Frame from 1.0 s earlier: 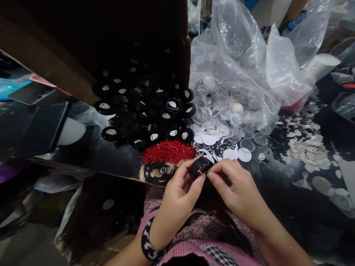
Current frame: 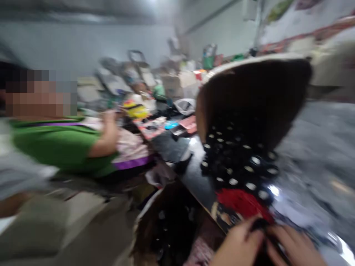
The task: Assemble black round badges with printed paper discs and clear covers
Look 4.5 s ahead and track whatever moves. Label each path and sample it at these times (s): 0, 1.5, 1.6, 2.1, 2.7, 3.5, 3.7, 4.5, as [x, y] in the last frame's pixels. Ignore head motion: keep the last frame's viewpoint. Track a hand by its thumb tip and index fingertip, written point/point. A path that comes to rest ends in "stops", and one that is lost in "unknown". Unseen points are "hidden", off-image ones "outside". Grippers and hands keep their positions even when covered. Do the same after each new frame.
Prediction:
black round badge casing: [260, 225] [273, 236] [275, 239] hidden hidden hidden hidden hidden
black round badge casing: [206, 164] [206, 164] [206, 164] [206, 164] [207, 182] [252, 223] [254, 226] [261, 241]
black printed paper disc: hidden hidden hidden hidden [281, 229] [278, 242] [284, 234] [266, 241]
left hand: [263, 229]/[264, 215] [282, 246]/[282, 229] [287, 250]/[286, 232] [198, 216]/[196, 201] [210, 181]/[209, 177] [248, 215]/[253, 209] [248, 214]/[257, 215] [267, 244]/[265, 228]
right hand: [264, 230]/[261, 233] [279, 214]/[281, 232] [282, 216]/[282, 237] [265, 230]/[260, 234] [288, 247]/[287, 228] [283, 244]/[275, 227] [287, 238]/[288, 230] [274, 242]/[276, 236]

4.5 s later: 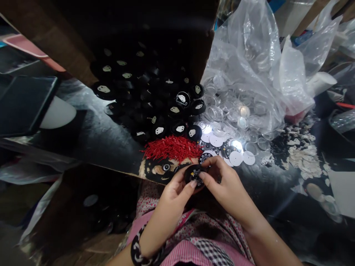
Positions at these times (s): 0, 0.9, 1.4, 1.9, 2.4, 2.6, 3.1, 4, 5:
black round badge casing: [193, 175] [165, 169] [172, 166] [185, 170] [193, 165] [193, 166] [193, 168] [198, 167] [192, 178]
black printed paper disc: [195, 175] [166, 169] [172, 166] [186, 172] [195, 165] [195, 167] [194, 168] [199, 167] hidden
clear round cover: hidden hidden hidden hidden hidden hidden hidden [235, 128] [193, 176]
left hand: [196, 177]/[196, 164] [168, 171]/[168, 160] [175, 170]/[175, 160] [187, 173]/[185, 158] [196, 170]/[193, 159] [197, 172]/[194, 162] [195, 173]/[195, 159] [192, 162]/[198, 159] [195, 183]/[197, 167]
right hand: [202, 172]/[203, 167] [193, 158]/[196, 159] [192, 162]/[192, 165] [204, 168]/[205, 174] [203, 170]/[201, 174] [204, 171]/[202, 178] [204, 176]/[203, 180] [239, 128]/[234, 125] [199, 159]/[198, 173]

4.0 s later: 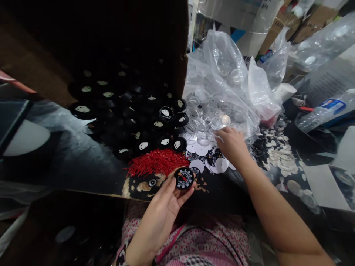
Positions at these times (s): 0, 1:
black round badge casing: [184, 179] [177, 190]
clear round cover: [219, 136] [178, 189]
left hand: [177, 174]/[184, 171] [181, 196]/[183, 178]
right hand: [221, 136]/[217, 133] [182, 171]/[183, 185]

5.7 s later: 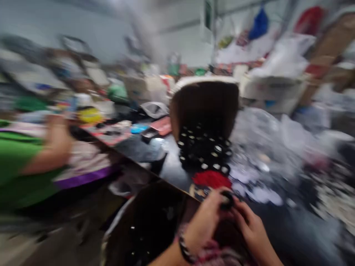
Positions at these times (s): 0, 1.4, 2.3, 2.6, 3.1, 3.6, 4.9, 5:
black round badge casing: [226, 200] [225, 189] [217, 191] [219, 187] [219, 187] [225, 185] stops
black printed paper disc: hidden [226, 189] [217, 192] [219, 188] [220, 187] [225, 186] stops
left hand: [218, 191]/[225, 191] [223, 189]/[224, 185] [218, 191]/[218, 187] [220, 188]/[221, 184] [220, 186]/[220, 182] [226, 189]/[225, 183] [225, 187]/[224, 183] [222, 185]/[223, 183]
right hand: [231, 206]/[228, 203] [231, 186]/[230, 185] [232, 187]/[233, 189] [231, 190]/[231, 191] [231, 190]/[231, 192] [231, 189]/[229, 191] [232, 184]/[230, 186] [240, 175]/[237, 174]

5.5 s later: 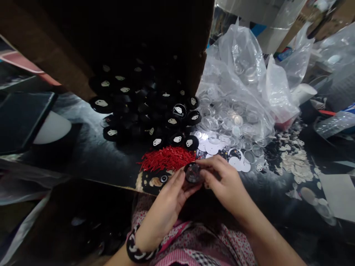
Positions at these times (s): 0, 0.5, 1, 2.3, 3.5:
black round badge casing: [192, 174] [195, 184] hidden hidden hidden
black round badge casing: [157, 142] [157, 142] [157, 142] [184, 176] [183, 187]
black printed paper disc: hidden hidden hidden [206, 162] [187, 188]
clear round cover: [193, 173] [197, 183] hidden hidden hidden
left hand: [185, 170]/[193, 167] [204, 186]/[206, 171] [110, 201]/[105, 179] [174, 170]/[186, 163] [188, 192]/[186, 177]
right hand: [207, 168]/[200, 162] [200, 162]/[200, 177] [181, 179]/[180, 186] [204, 166]/[208, 167] [203, 183]/[198, 181]

